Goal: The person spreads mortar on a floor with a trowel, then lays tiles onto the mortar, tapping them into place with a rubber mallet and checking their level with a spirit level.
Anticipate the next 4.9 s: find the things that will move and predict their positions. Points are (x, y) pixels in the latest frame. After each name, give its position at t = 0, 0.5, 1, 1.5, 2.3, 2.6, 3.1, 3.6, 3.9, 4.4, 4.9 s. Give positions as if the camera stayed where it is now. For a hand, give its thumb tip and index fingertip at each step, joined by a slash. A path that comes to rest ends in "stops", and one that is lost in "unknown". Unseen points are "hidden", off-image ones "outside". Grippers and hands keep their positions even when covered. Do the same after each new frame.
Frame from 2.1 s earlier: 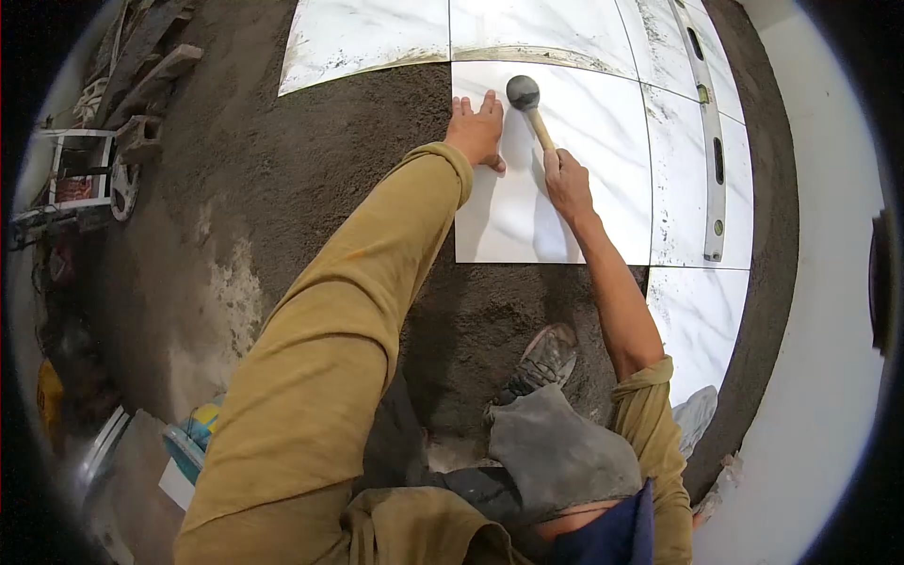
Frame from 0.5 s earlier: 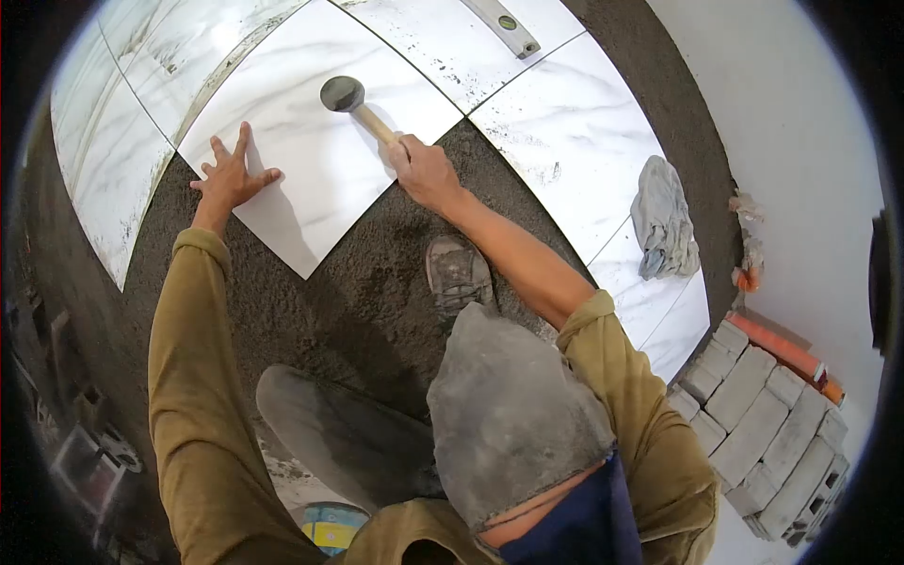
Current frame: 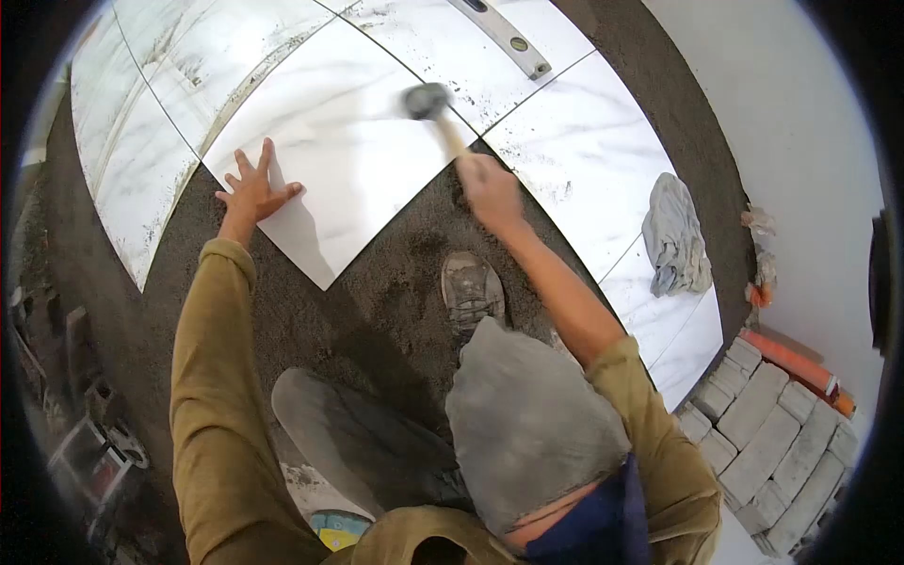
rubber mallet with wooden handle: (446, 130) (621, 187) (620, 185) (620, 181) (625, 170) (484, 124) (368, 130) (377, 133) (382, 114) (358, 105) (381, 125)
left hand: (298, 187)/(269, 142) (486, 145)/(476, 111) (439, 66)/(410, 41) (422, 39)/(385, 20) (350, 147)/(323, 120) (332, 157)/(295, 135) (340, 152)/(302, 130) stops
right hand: (469, 160)/(470, 161) (623, 211)/(625, 211) (615, 212)/(620, 212) (620, 206)/(624, 210) (623, 196)/(621, 202) (504, 154)/(507, 164) (392, 156)/(408, 155) (395, 152)/(410, 152) (395, 139)/(413, 141) (378, 120)/(398, 123) (401, 144)/(420, 147)

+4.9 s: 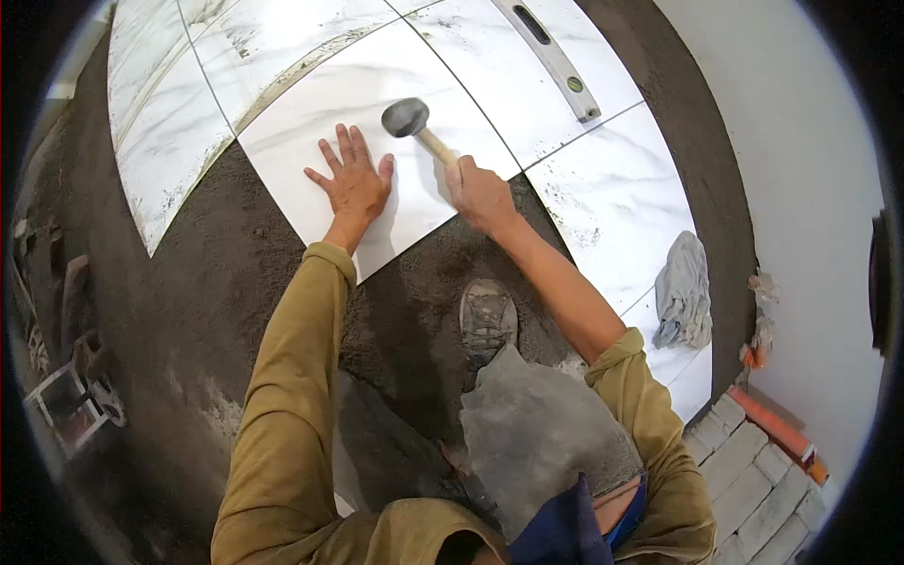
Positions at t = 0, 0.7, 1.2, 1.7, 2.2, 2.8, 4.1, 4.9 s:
rubber mallet with wooden handle: (432, 143) (427, 196) (460, 171) (421, 131) (411, 127) (445, 151) (289, 169) (329, 125)
left hand: (387, 158)/(352, 129) (376, 197)/(356, 139) unknown
right hand: (449, 167)/(466, 172) (439, 215)/(454, 216) (464, 192)/(477, 194) (437, 152)/(452, 159) (435, 148)/(445, 147) (474, 166)/(493, 174) (330, 178)/(333, 170) (348, 147)/(366, 146)

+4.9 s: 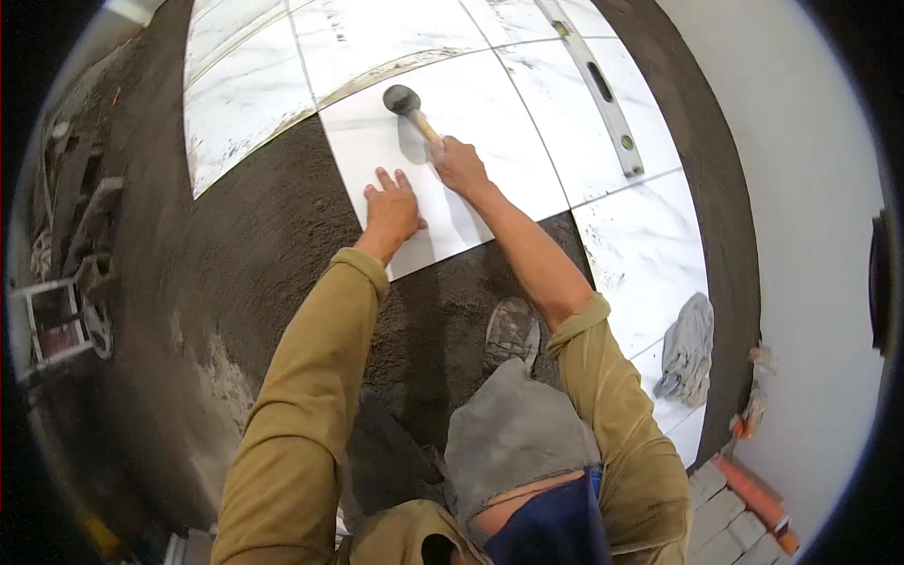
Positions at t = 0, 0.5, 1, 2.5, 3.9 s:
rubber mallet with wooden handle: (421, 123) (644, 271) hidden (659, 270) (659, 270)
silver spirit level: (590, 71) (590, 71) (594, 57) (684, 167) (558, 218)
left hand: (421, 225)/(395, 171) (419, 223)/(399, 178) (434, 278)/(430, 277) (531, 351)/(520, 302) (418, 264)/(423, 233)
right hand: (429, 148)/(441, 153) (642, 291)/(644, 294) (627, 163)/(649, 150) (638, 196)/(623, 201) (613, 182)/(607, 197)

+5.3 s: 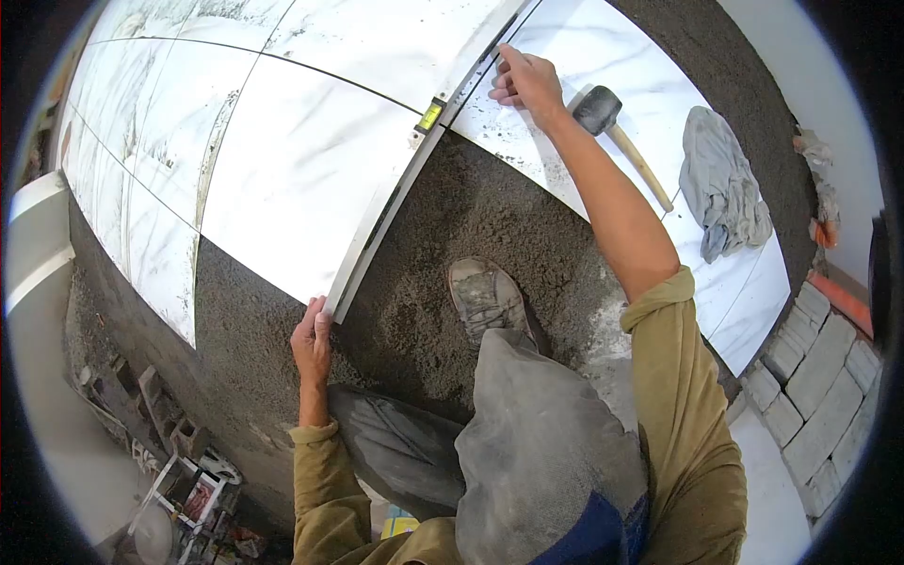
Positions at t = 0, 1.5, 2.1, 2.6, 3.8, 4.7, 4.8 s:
rubber mallet with wooden handle: (623, 141) (623, 141) (615, 163) (634, 170) stops
silver spirit level: (425, 127) (204, 250) (451, 430) stops
trowel with blue handle: hidden hidden hidden hidden (420, 458) (424, 455) (423, 479)
left hand: (321, 313)/(320, 299) (369, 362)/(363, 339) (419, 404)/(415, 392) (340, 449)/(321, 433) outside (579, 537)/(583, 522) (573, 545)/(577, 529)
right hand: (503, 49)/(499, 72) (470, 99)/(482, 56) (635, 198)/(643, 190) (653, 218)/(651, 201) (587, 483)/(595, 479) (412, 450)/(418, 450) (419, 475)/(423, 474)

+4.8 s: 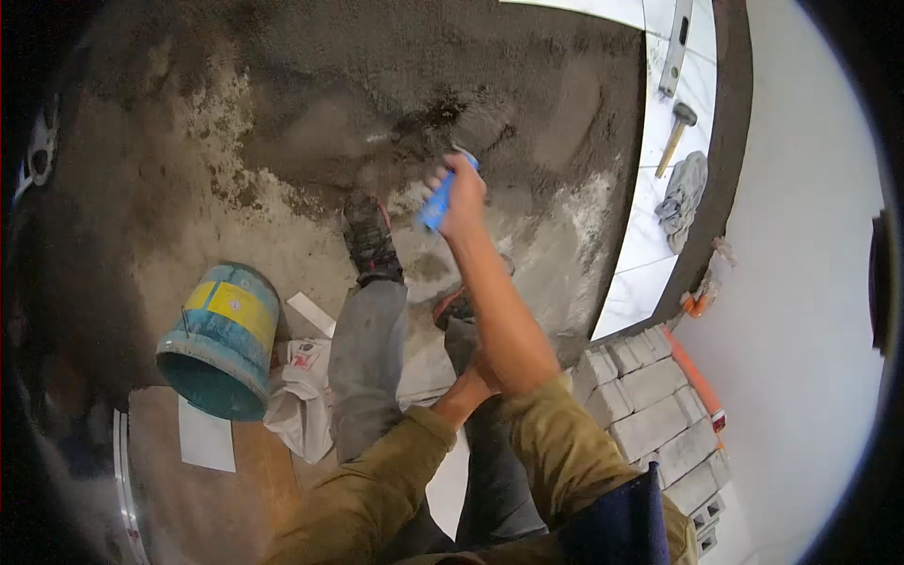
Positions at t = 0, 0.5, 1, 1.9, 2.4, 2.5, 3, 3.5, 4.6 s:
trowel with blue handle: (465, 160) (386, 198) (440, 170) (506, 210) (578, 170) (568, 193) (541, 200) (362, 158) (543, 159)
left hand: (523, 370)/(526, 351) (516, 372)/(515, 356) (526, 378)/(523, 361) (534, 395)/(532, 381) (515, 397)/(511, 383) (506, 402)/(514, 384) (501, 402)/(489, 387) (493, 401)/(484, 389) (522, 394)/(531, 371)
right hand: (450, 157)/(449, 162) (386, 207)/(395, 207) (439, 178)/(458, 175) (506, 218)/(519, 210) (574, 177)/(579, 180) (562, 196)/(562, 195) (539, 219)/(542, 212) (357, 167)/(369, 170) (546, 165)/(552, 160)

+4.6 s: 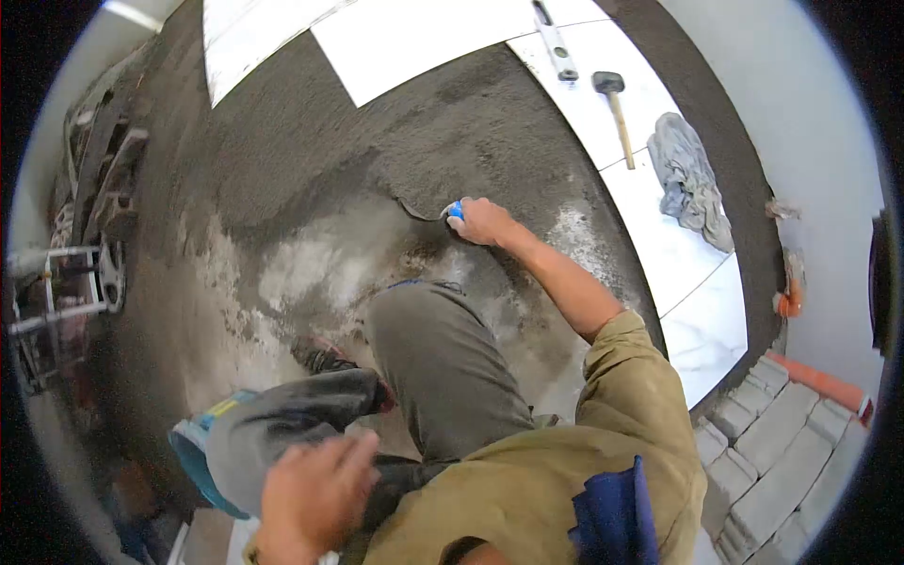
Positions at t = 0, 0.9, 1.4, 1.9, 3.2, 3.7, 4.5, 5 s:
trowel with blue handle: (442, 215) (476, 223) (551, 212) (558, 187) (580, 202) (575, 244) (505, 135) (399, 172)
left hand: (368, 475)/(366, 439) (402, 450)/(429, 419) (413, 447)/(436, 416) (401, 436)/(427, 409) (412, 441)/(434, 412) (395, 426)/(421, 394) (376, 438)/(395, 408) (396, 446)/(393, 435)
right hand: (452, 220)/(467, 214) (485, 229)/(499, 231) (556, 217)/(561, 234) (560, 202)/(561, 217) (583, 218)/(593, 206) (581, 246)/(571, 264) (503, 132)/(511, 152) (401, 184)/(417, 172)

